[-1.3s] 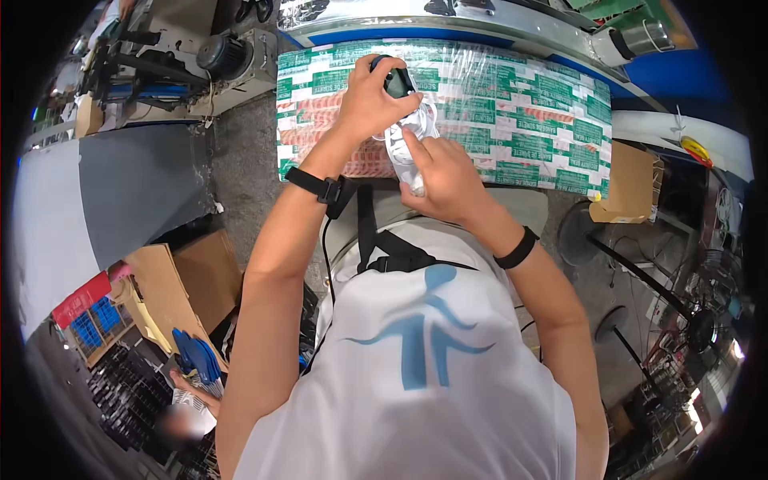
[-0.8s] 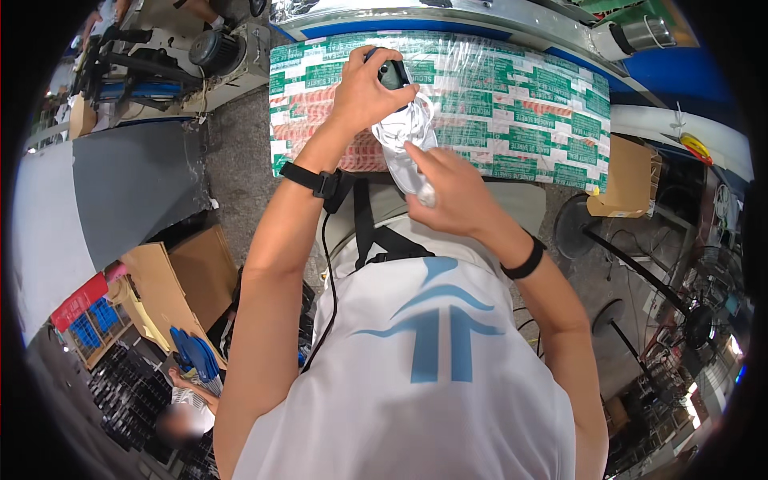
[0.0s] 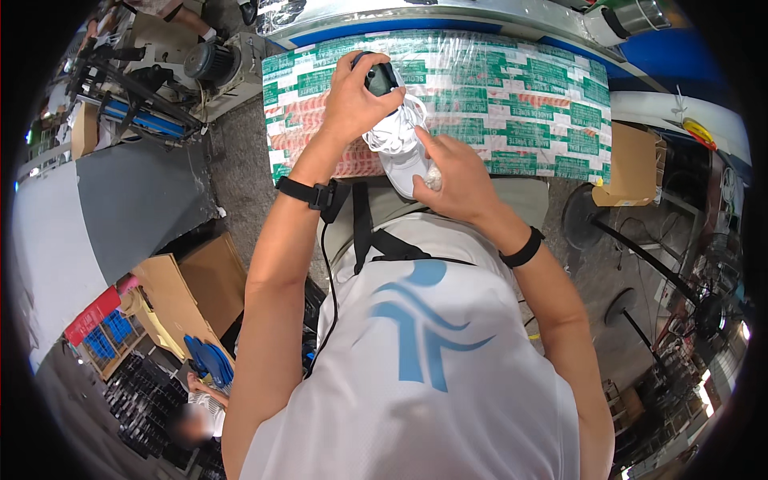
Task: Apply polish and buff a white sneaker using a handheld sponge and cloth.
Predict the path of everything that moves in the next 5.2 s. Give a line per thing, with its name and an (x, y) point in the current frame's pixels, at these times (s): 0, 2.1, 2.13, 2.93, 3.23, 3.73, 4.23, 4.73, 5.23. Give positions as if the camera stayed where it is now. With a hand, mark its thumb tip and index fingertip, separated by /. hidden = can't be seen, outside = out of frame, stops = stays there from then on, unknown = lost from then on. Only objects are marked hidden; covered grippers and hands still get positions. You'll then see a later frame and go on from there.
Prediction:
white sneaker with green last: (395, 127) outside outside hidden hidden hidden hidden hidden hidden
white sneaker with green last: hidden outside outside (392, 111) (388, 106) (396, 119) (392, 124) (398, 123) (399, 127)
small white-handled lace hook: (432, 176) (482, 110) (480, 110) (404, 174) (398, 165) (421, 177) (493, 196) (442, 162) (435, 202)
left hand: (400, 92)/(386, 61) outside outside (385, 91)/(353, 59) (399, 102)/(385, 41) (405, 106)/(390, 42) (387, 99)/(376, 50) (406, 98)/(391, 44) (416, 102)/(398, 50)
right hand: (418, 181)/(421, 131) (470, 103)/(492, 68) (470, 103)/(492, 69) (399, 176)/(390, 124) (393, 165)/(388, 116) (405, 186)/(397, 138) (478, 192)/(478, 141) (424, 168)/(427, 118) (420, 209)/(418, 149)

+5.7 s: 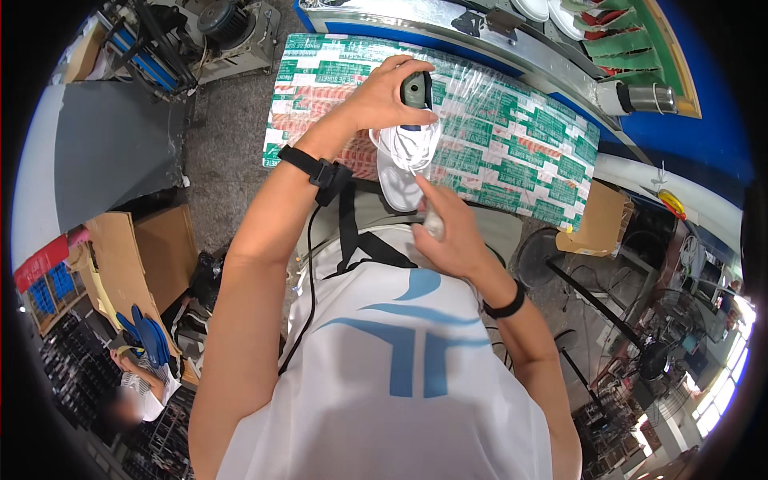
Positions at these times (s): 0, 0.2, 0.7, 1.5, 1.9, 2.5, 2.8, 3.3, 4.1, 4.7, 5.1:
white sneaker with green last: (407, 142) (405, 140) (403, 141) (367, 137) (338, 60) outside outside outside outside hidden hidden
white sneaker with green last: (530, 8) (530, 8) (530, 8) (530, 8) (530, 8) (530, 8) outside (511, 3) (406, 120) stops
small white-handled lace hook: (432, 220) (424, 203) (435, 213) (483, 172) (484, 146) (482, 154) (481, 156) (482, 150) (420, 183) (448, 183) (440, 178)
left hand: (431, 121)/(433, 70) (431, 120)/(433, 69) (430, 122)/(434, 72) (368, 112)/(340, 99) (374, 37)/(356, 11) (526, 2)/outside outside (511, 6)/outside (398, 86)/(383, 51) (422, 114)/(421, 109) (387, 79)/(380, 79)
right hand: (412, 231)/(416, 175) (411, 204)/(421, 152) (417, 215)/(429, 162) (465, 172)/(494, 137) (478, 140)/(508, 113) (472, 151)/(502, 121) (471, 152)/(499, 123) (473, 143)/(503, 115) (401, 185)/(421, 129) (432, 185)/(448, 144) (421, 182)/(438, 142)

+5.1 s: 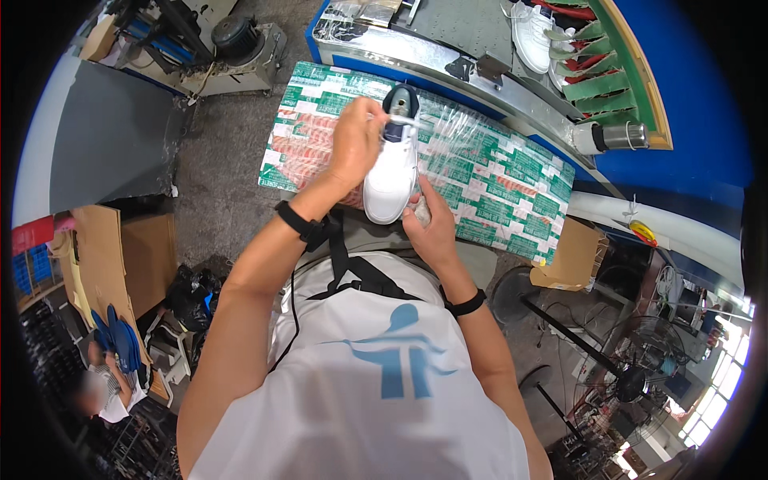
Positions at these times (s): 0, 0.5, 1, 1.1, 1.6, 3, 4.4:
small white-handled lace hook: (422, 210) (393, 194) (368, 201) (351, 234) (418, 195) (416, 206) (374, 221)
left hand: (383, 115)/(376, 115) (394, 113)/(391, 75) (404, 126)/(419, 88) (400, 126)/(414, 88) (414, 136)/(422, 94) stops
right hand: (405, 213)/(423, 177) (384, 194)/(398, 146) (351, 208)/(354, 168) (342, 242)/(338, 203) (411, 192)/(425, 150) (404, 207)/(423, 166) (359, 221)/(372, 173)

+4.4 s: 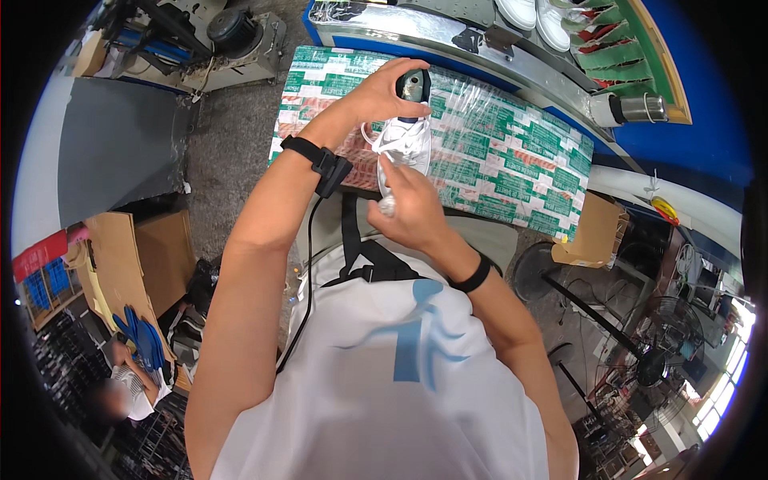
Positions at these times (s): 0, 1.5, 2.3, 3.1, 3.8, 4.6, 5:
white sneaker with green last: (407, 138) (401, 132) (397, 133) outside outside stops
white sneaker with green last: (516, 12) (516, 12) (516, 12) (516, 12) outside (411, 92) (412, 143)
small white-handled lace hook: (388, 204) (433, 198) (481, 162) (478, 165) (461, 157) (460, 148) (486, 170)
left hand: (427, 113)/(429, 68) (406, 108)/(411, 59) (413, 135)/(377, 94) outside outside (382, 78)/(361, 60) (351, 93)/(321, 77)
right hand: (372, 205)/(382, 155) (411, 201)/(431, 152) (472, 155)/(503, 131) (470, 159)/(500, 135) (453, 148)/(485, 123) (452, 144)/(484, 119) (471, 163)/(498, 144)

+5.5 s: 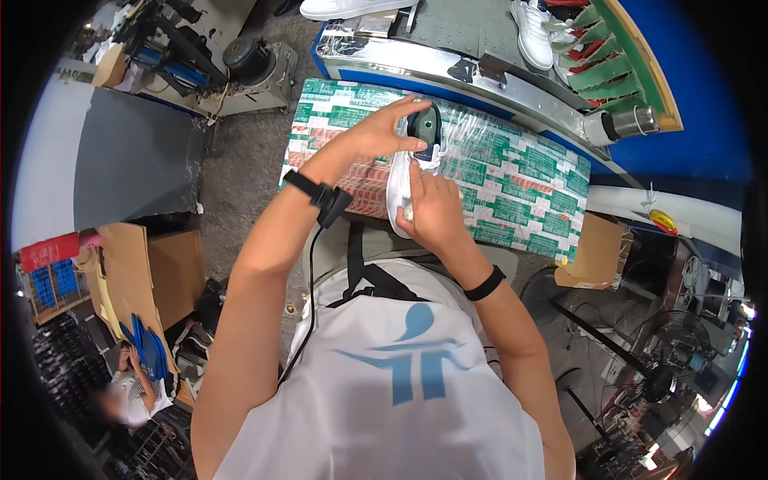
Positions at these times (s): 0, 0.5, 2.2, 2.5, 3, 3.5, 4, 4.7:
small white-handled lace hook: (408, 210) (368, 253) (441, 216) (443, 257) (410, 214) (407, 220) (429, 236) (434, 235)
left hand: (424, 142)/(426, 97) (425, 146)/(434, 107) (436, 152)/(440, 110) stops
right hand: (404, 208)/(413, 161) (357, 262)/(355, 219) (425, 217)/(443, 174) (432, 259)/(448, 209) (397, 216)/(414, 168) (398, 219)/(411, 175) (418, 237)/(430, 186) (426, 231)/(439, 185)

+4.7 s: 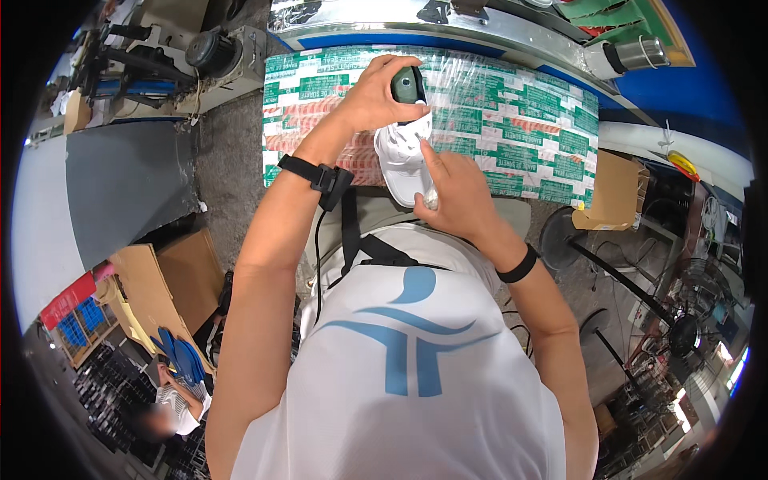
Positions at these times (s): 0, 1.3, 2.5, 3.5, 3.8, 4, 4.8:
white sneaker with green last: (406, 138) (392, 137) hidden hidden outside outside hidden
white sneaker with green last: outside outside outside outside (417, 58) (410, 109) (414, 128)
small white-handled lace hook: (430, 198) (450, 165) (462, 118) (452, 104) (484, 120) (485, 110) (451, 167)
left hand: (421, 109)/(418, 65) (384, 114)/(373, 60) outside outside (411, 71)/(378, 48) (417, 125)/(382, 94) (408, 117)/(402, 110)
right hand: (421, 194)/(426, 143) (432, 165)/(453, 127) (456, 119)/(470, 100) (444, 104)/(459, 93) (477, 118)/(488, 104) (476, 106)/(492, 79) (432, 175)/(450, 128)

